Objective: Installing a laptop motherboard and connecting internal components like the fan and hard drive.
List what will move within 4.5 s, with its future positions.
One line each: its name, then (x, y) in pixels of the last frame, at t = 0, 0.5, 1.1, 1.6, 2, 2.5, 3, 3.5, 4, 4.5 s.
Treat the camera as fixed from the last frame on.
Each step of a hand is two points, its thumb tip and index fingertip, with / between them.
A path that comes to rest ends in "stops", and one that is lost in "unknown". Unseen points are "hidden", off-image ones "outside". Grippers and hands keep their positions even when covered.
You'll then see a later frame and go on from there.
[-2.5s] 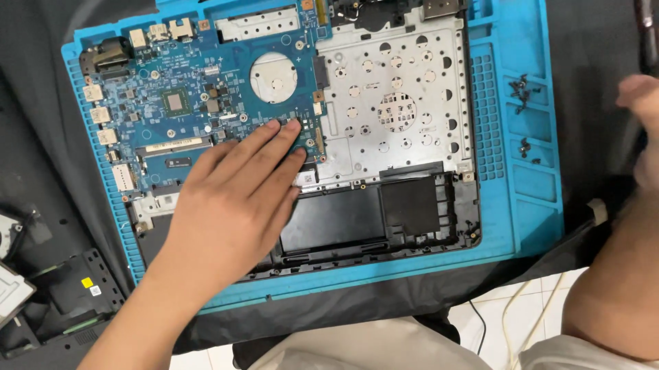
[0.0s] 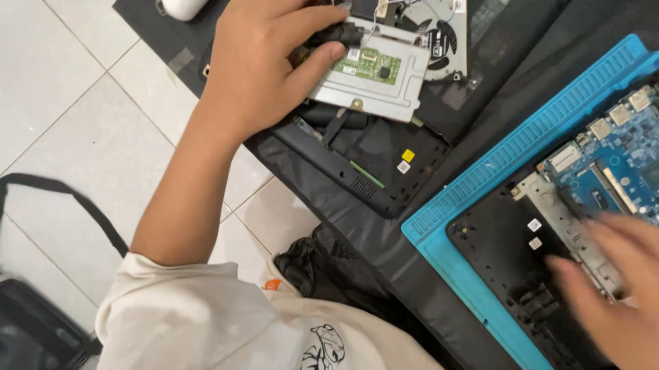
silver touchpad module with green circuit board: (369, 68) (359, 73) (521, 189) (633, 347) (621, 369) (605, 366) outside outside outside outside
black speaker piece with wires: (332, 36) (316, 32) (356, 69) (459, 107) hidden hidden hidden hidden hidden hidden
left hand: (333, 50)/(336, 15) (308, 56)/(310, 18) (335, 95)/(344, 62) (549, 342)/(590, 328) (581, 369)/outside outside/(648, 369) outside outside outside outside

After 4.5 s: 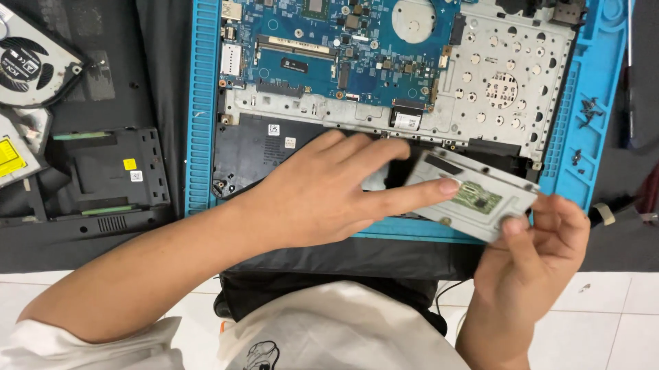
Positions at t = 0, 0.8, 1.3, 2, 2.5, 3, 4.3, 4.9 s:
silver touchpad module with green circuit board: (471, 197) (441, 248) (470, 225) (419, 165) (419, 164) (414, 161) (409, 166) (411, 166)
left hand: (375, 196)/(454, 195) (376, 221)/(396, 210) (369, 213)/(403, 191) (373, 154)/(386, 131) (371, 160)/(388, 132) (367, 171)/(391, 124) (366, 162)/(380, 130) (370, 174)/(383, 125)
right hand: (512, 221)/(556, 203) (496, 253)/(516, 235) (517, 246)/(542, 232) (469, 153)/(482, 133) (470, 151)/(482, 126) (464, 145)/(467, 124) (456, 152)/(454, 140) (460, 150)/(462, 141)

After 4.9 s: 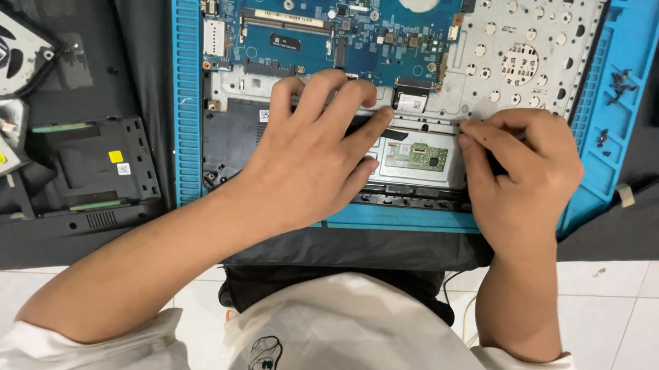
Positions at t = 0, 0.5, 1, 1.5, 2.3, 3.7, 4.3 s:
left hand: (369, 166)/(383, 112) (370, 168)/(376, 116) (348, 153)/(369, 115) (348, 154)/(372, 124) (337, 168)/(325, 161) (342, 175)/(332, 159) (361, 187)/(383, 153)
right hand: (467, 138)/(469, 129) (453, 144)/(457, 127) (464, 150)/(458, 122) (445, 176)/(443, 151) (435, 187)/(434, 168) (445, 191)/(448, 175) outside

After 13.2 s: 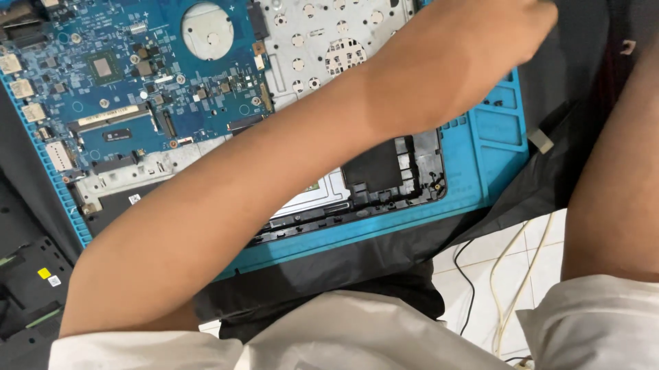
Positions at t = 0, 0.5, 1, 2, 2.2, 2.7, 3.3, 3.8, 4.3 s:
long screwdriver with black handle: hidden hidden (540, 1) (485, 103) (473, 105) (481, 106) (481, 108) (483, 113) (496, 108)
tiny black screw: hidden (425, 50) (278, 154) (285, 205) (282, 202) (295, 211) (290, 211) (297, 210) (297, 206)
left hand: (506, 49)/(511, 45) (416, 47)/(414, 53) (273, 163)/(251, 157) (287, 214)/(266, 221) (284, 210)/(268, 213) (297, 219)/(289, 206) (298, 222)/(284, 211) (300, 223)/(288, 215) (296, 218)/(287, 209)

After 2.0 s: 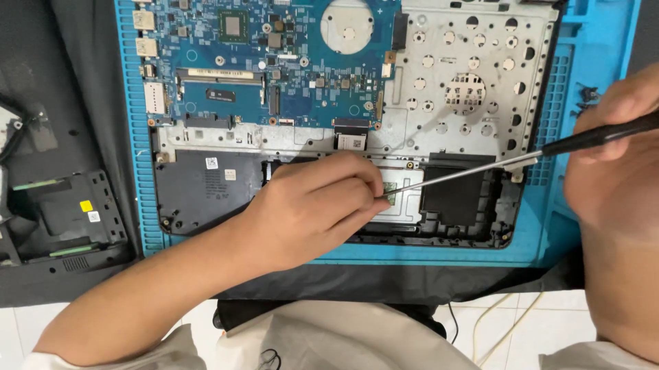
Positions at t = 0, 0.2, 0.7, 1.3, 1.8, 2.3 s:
left hand: (382, 205)/(361, 206) (379, 199)/(368, 198) (388, 212)/(383, 198) (389, 215)/(375, 202) (387, 216)/(374, 206) (385, 211)/(376, 200)
right hand: (644, 120)/(613, 123) outside/(625, 133) outside/(628, 136) outside/(628, 141) outside/(627, 143) (657, 131)/(631, 146)

